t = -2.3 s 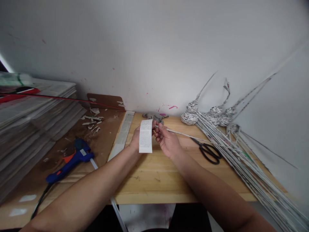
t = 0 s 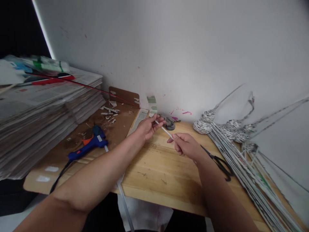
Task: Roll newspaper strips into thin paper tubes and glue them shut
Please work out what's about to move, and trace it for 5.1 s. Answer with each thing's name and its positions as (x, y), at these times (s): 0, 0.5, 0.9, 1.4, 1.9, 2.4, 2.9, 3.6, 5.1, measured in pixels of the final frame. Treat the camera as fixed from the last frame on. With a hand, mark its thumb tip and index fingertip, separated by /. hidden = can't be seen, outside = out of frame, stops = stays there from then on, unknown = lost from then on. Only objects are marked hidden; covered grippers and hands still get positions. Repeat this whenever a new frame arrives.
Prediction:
rolled newspaper tube: (169, 134) (168, 133) (168, 134) (168, 134) (167, 135) (166, 136) (181, 166) (178, 174) (180, 173)
left hand: (157, 115)/(158, 117) (157, 116)/(160, 117) (158, 117)/(161, 118) (157, 117)/(161, 118) (157, 117)/(161, 118) (158, 116)/(162, 117) (162, 117)/(165, 119) stops
right hand: (171, 136)/(169, 142) (170, 137)/(169, 140) (170, 137)/(168, 142) (169, 137)/(167, 142) (169, 137)/(168, 139) (167, 135)/(165, 141) (169, 142)/(163, 145) stops

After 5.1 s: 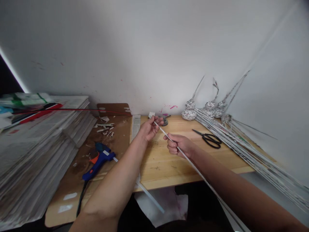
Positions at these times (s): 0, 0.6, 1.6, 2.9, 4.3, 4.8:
rolled newspaper tube: (183, 155) (172, 141) (182, 155) (183, 154) (178, 155) (181, 153)
right hand: (167, 134)/(164, 140) (164, 137)/(166, 140) (165, 132)/(162, 140) (159, 129)/(160, 135) (161, 128)/(161, 135) (159, 130)/(161, 136)

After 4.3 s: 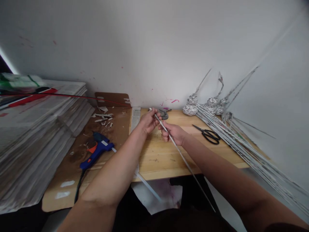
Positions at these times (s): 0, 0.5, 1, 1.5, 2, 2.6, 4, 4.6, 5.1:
rolled newspaper tube: (178, 149) (181, 147) (180, 151) (179, 151) (182, 150) (180, 148) (180, 146) (190, 145) (196, 180)
left hand: (155, 108)/(157, 111) (154, 109)/(157, 112) (152, 109)/(154, 111) (151, 108)/(154, 111) (153, 108)/(156, 111) (155, 109)/(157, 112) (157, 110)/(159, 113) (170, 106)/(172, 111) (164, 144)/(165, 149)
right hand: (162, 121)/(162, 128) (160, 123)/(161, 129) (163, 127)/(165, 137) (167, 127)/(164, 137) (163, 125)/(160, 133) (161, 125)/(162, 132) (161, 123)/(163, 128) (176, 117)/(174, 126) (171, 154)/(174, 170)

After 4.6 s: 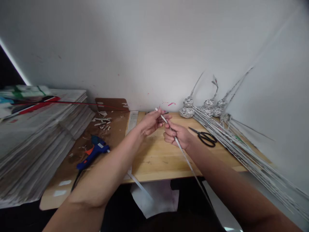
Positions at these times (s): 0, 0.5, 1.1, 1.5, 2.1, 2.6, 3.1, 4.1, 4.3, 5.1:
rolled newspaper tube: (181, 148) (182, 182) (167, 225) (158, 221) (154, 217) (147, 220) outside outside (117, 231) outside
blue hot glue gun: (96, 149) (96, 149) (96, 149) (96, 149) (96, 149) (96, 149) (96, 149) (117, 149) (123, 150) (120, 161)
left hand: (162, 110)/(164, 115) (152, 146)/(155, 151) (137, 185)/(139, 182) (136, 187)/(136, 183) (137, 190)/(133, 173) (128, 188)/(123, 182) (104, 205)/(100, 205) (80, 214)/(75, 217) (79, 205)/(77, 204) (81, 196)/(83, 192)
right hand: (166, 121)/(165, 129) (159, 157)/(163, 172) (146, 192)/(153, 212) (137, 191)/(138, 185) (125, 188)/(130, 190) (120, 182)/(126, 184) (98, 175)/(97, 176) (110, 177)/(112, 164) (119, 167)/(120, 168) (113, 187)/(120, 186)

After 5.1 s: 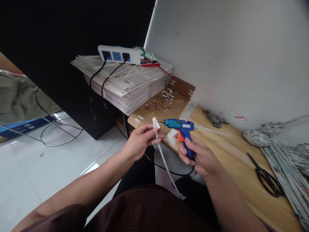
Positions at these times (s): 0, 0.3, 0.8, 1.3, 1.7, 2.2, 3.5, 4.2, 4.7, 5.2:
blue hot glue gun: (183, 128) (183, 129) (185, 131) (186, 136) (185, 138) (183, 138) (185, 138) (186, 140) (184, 139) (183, 140)
right hand: (185, 139)/(183, 142) (182, 139)/(181, 142) (181, 141)/(181, 142) (181, 147)/(179, 140) (179, 150)/(177, 141) (179, 155)/(177, 152) (182, 148)/(180, 149) (181, 150)/(180, 153) (179, 148)/(178, 152) (178, 150)/(176, 152)

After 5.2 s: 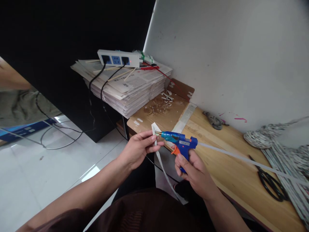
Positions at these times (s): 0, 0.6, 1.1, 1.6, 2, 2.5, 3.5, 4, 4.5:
rolled newspaper tube: (162, 166) (162, 166) (160, 166) (149, 164) (140, 167) (151, 164) (171, 169) stops
blue hot glue gun: (182, 143) (186, 139) (185, 132) (161, 115) (155, 119) (155, 124) (195, 143) (196, 148) (197, 149)
left hand: (157, 137)/(160, 133) (157, 137)/(158, 134) (154, 137)/(155, 133) (139, 137)/(140, 134) (128, 144)/(129, 140) (140, 135)/(140, 132) (165, 135)/(166, 131) (167, 137)/(168, 133) (167, 137)/(169, 133)
right hand: (178, 153)/(175, 155) (180, 149)/(181, 156) (178, 142)/(177, 144) (169, 121)/(165, 116) (161, 125)/(159, 120) (157, 130)/(157, 125) (187, 153)/(183, 152) (189, 157)/(182, 155) (189, 157)/(182, 155)

